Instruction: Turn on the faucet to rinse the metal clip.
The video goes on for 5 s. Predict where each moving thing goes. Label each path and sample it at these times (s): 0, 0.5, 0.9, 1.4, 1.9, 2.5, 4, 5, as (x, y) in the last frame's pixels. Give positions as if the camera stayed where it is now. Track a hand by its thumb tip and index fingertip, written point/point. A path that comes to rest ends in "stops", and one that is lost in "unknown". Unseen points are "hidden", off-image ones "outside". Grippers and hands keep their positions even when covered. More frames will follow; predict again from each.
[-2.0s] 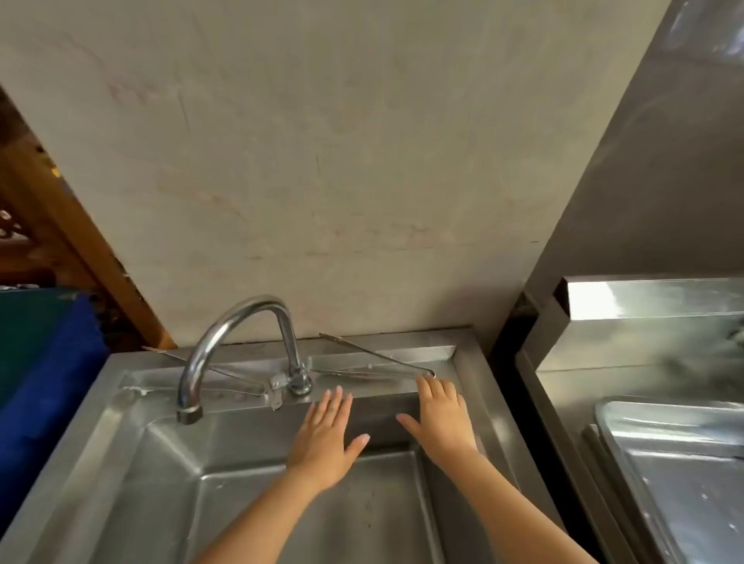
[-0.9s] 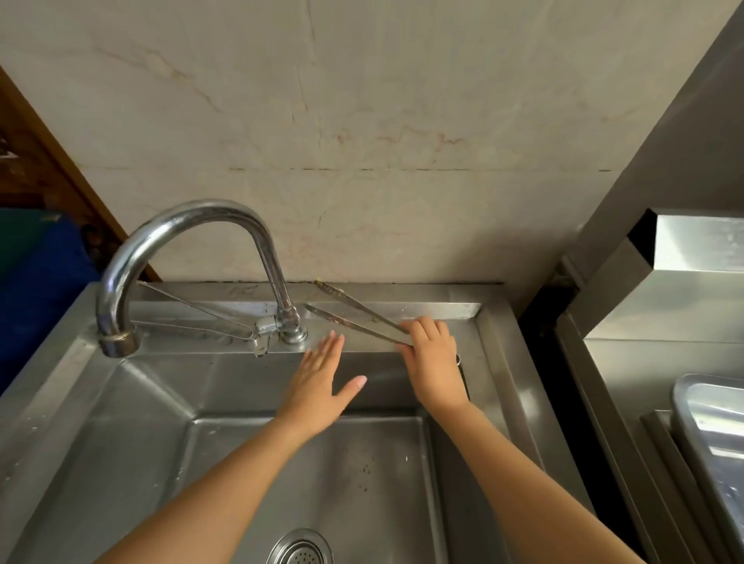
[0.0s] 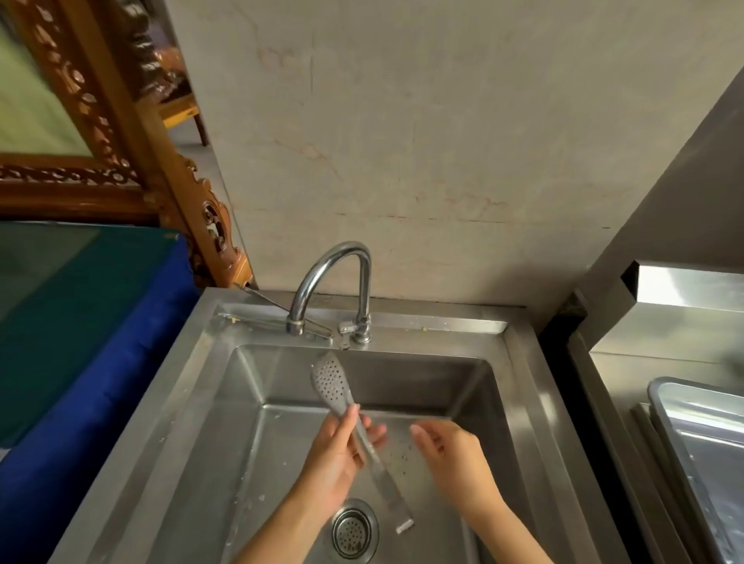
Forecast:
metal tongs with perforated tips: (360, 437) (283, 436) (287, 432) (289, 430) (289, 434) (293, 430) (288, 406) (272, 425)
left hand: (357, 408)/(361, 408) (298, 406)/(296, 416) (306, 401)/(300, 409) (307, 401)/(303, 408) (307, 403)/(302, 411) (313, 402)/(308, 409) (315, 404)/(306, 399) (285, 437)/(278, 471)
right hand: (413, 426)/(415, 441) (351, 344)/(354, 359) (344, 331)/(332, 347) (343, 333)/(337, 342) (343, 337)/(338, 341) (340, 335)/(337, 338) (293, 341)/(302, 342) (273, 358)/(278, 352)

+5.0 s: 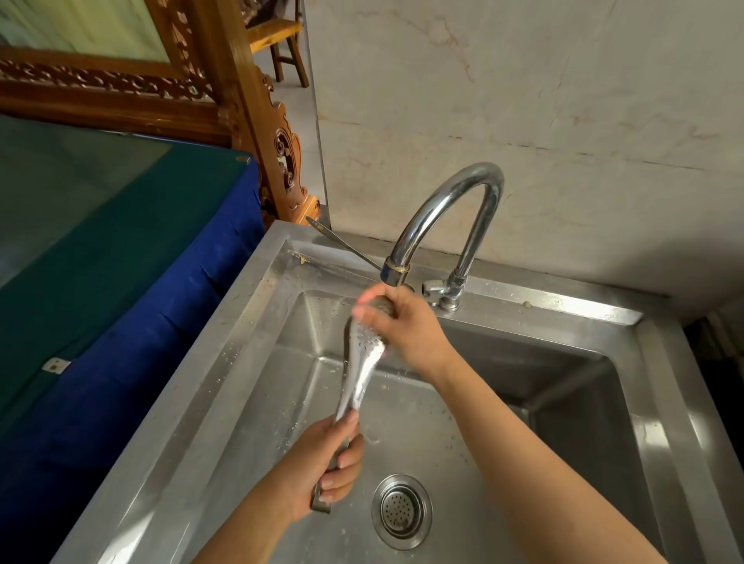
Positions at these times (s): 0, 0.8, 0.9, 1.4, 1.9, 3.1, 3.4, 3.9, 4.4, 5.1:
metal tongs with perforated tips: (350, 395) (355, 391) (349, 389) (341, 378) (350, 371) (355, 373) (353, 372) (351, 375) (342, 371) (330, 355)
left hand: (362, 412)/(348, 449) (375, 412)/(354, 439) (362, 405)/(349, 427) (333, 400)/(328, 433) (346, 395)/(328, 429) (343, 406)/(339, 447) (341, 406)/(335, 447) (334, 408)/(327, 448) (330, 406)/(322, 444) (318, 394)/(307, 408)
right hand: (353, 310)/(360, 304) (367, 305)/(387, 315) (379, 320)/(382, 302) (379, 304)/(377, 307) (385, 291)/(388, 314) (369, 316)/(368, 291) (369, 296)/(383, 305) (373, 326)/(386, 319) (408, 289)/(390, 283) (399, 284)/(381, 306)

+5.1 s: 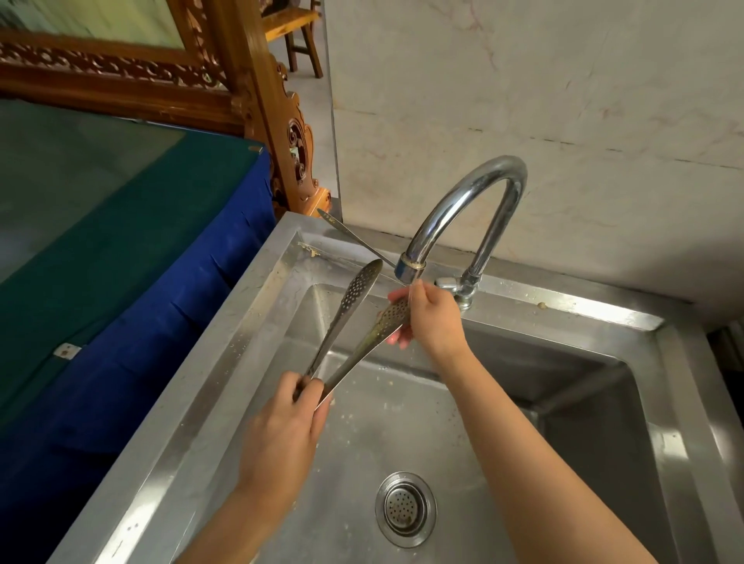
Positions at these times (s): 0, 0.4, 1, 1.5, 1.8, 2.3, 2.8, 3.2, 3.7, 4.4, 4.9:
metal tongs with perforated tips: (339, 351) (344, 346) (344, 347) (343, 345) (346, 344) (351, 348) (356, 347) (353, 348) (359, 351) (359, 349) (367, 337)
left hand: (326, 390)/(314, 403) (325, 395)/(321, 394) (300, 403)/(308, 401) (295, 403)/(307, 396) (294, 413)/(312, 399) (279, 427)/(312, 406) (290, 419)/(317, 397) (289, 411)/(320, 391) (313, 423)/(356, 350) (348, 390)/(347, 338) (362, 387)/(353, 333)
right hand: (412, 281)/(392, 303) (421, 282)/(398, 297) (393, 300)/(390, 309) (394, 299)/(390, 305) (410, 291)/(395, 305) (422, 294)/(405, 313) (374, 339)/(368, 308) (375, 342)/(363, 309) (428, 291)/(426, 277) (395, 263)/(388, 273) (418, 267)/(398, 296)

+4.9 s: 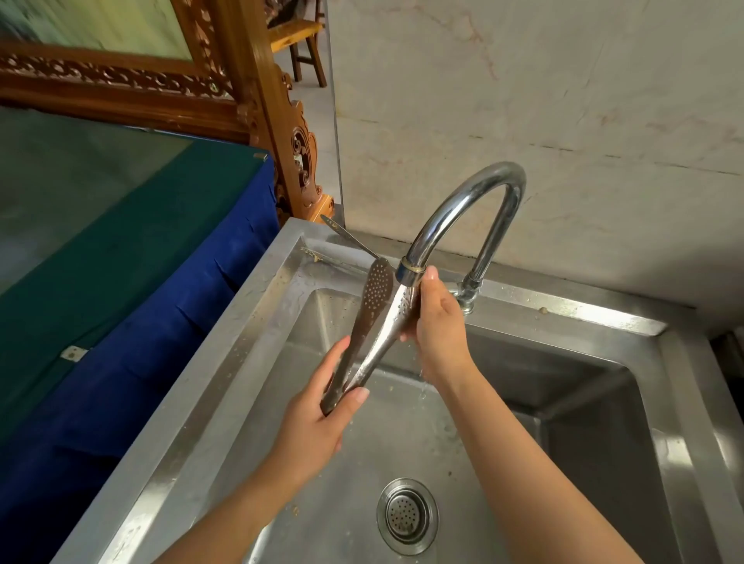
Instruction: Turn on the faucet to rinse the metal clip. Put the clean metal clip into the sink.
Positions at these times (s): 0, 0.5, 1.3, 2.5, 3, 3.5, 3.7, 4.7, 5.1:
metal tongs with perforated tips: (369, 341) (379, 316) (352, 351) (368, 367) (409, 362) (485, 476) (481, 500) (474, 526) (474, 526)
left hand: (364, 390)/(354, 336) (377, 372)/(363, 317) (319, 381)/(360, 379) (348, 401)/(375, 414) (392, 382)/(407, 402) (295, 350)/(282, 307) (291, 352)/(281, 311) (300, 357)/(285, 313) (306, 348)/(282, 318)
right hand: (419, 271)/(399, 300) (420, 277)/(404, 332) (367, 317)/(381, 295) (408, 274)/(398, 319) (404, 308)/(403, 303) (450, 423)/(465, 415) (454, 466)/(475, 460) (443, 408)/(446, 398) (412, 266)/(409, 255)

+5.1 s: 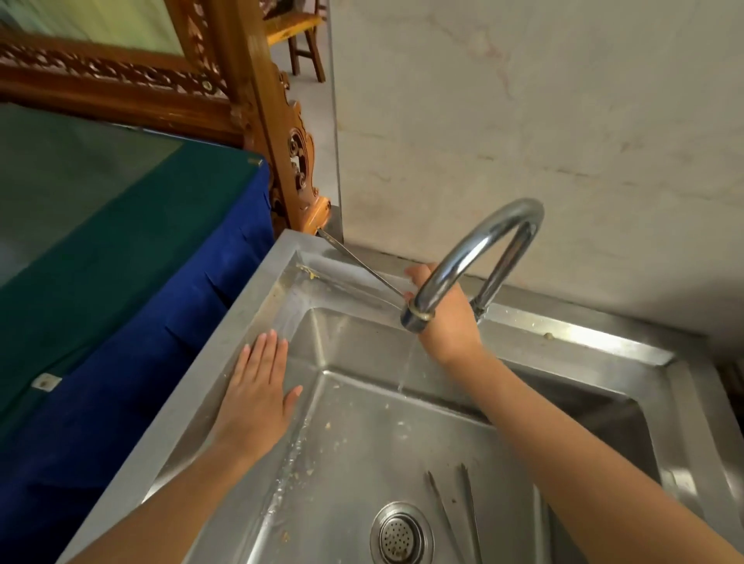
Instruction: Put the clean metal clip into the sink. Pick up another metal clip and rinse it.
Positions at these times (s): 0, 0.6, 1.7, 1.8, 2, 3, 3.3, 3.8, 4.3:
metal tongs with perforated tips: (360, 278) (361, 280) (433, 434) (428, 447) (410, 453) (362, 444) (363, 443) (369, 439) (374, 437)
left hand: (300, 376)/(275, 341) (309, 380)/(277, 338) (415, 387)/(430, 388) (412, 395)/(427, 398) (404, 393)/(421, 394) (381, 382)/(395, 399) (379, 375)/(397, 391) (377, 367)/(401, 379) (370, 354)/(414, 384)
right hand: (414, 292)/(411, 279) (389, 302)/(393, 287) (436, 470)/(439, 490) (429, 473)/(424, 472) (425, 383)/(442, 340) (383, 359)/(393, 340) (398, 330)/(402, 345) (375, 370)/(391, 329) (382, 349)/(402, 336)

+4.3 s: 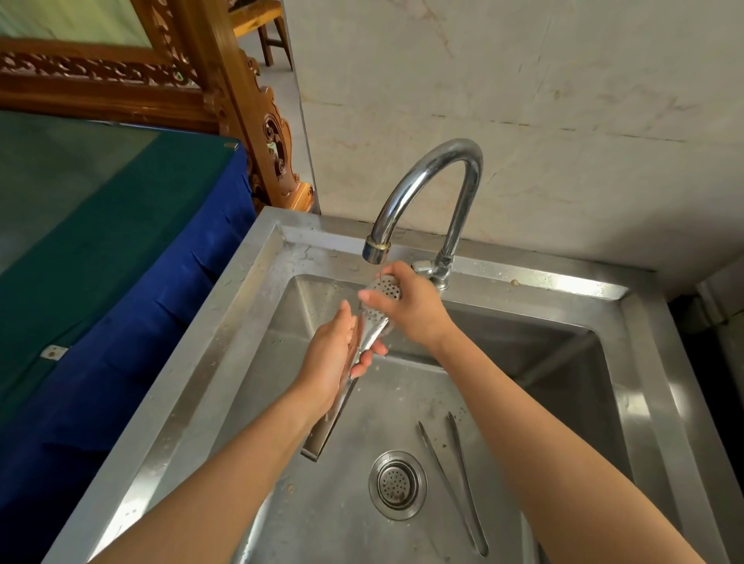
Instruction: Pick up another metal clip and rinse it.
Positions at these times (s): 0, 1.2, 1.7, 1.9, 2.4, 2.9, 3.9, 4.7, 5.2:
metal tongs with perforated tips: (352, 366) (342, 343) (336, 349) (332, 349) (332, 353) (328, 344) (345, 376) (345, 374) (353, 357)
left hand: (346, 300)/(387, 323) (352, 272)/(337, 313) (314, 282)/(333, 328) (303, 283)/(330, 323) (328, 294)/(333, 331) (316, 326)/(326, 357) (375, 366)/(346, 395) (374, 369)/(345, 393) (382, 349)/(354, 375)
right hand: (357, 295)/(375, 284) (391, 269)/(382, 262) (352, 283)/(365, 284) (357, 288)/(370, 278) (363, 287)/(371, 282) (380, 261)/(370, 284) (386, 265)/(366, 275) (382, 258)/(395, 292) (360, 312)/(375, 277)

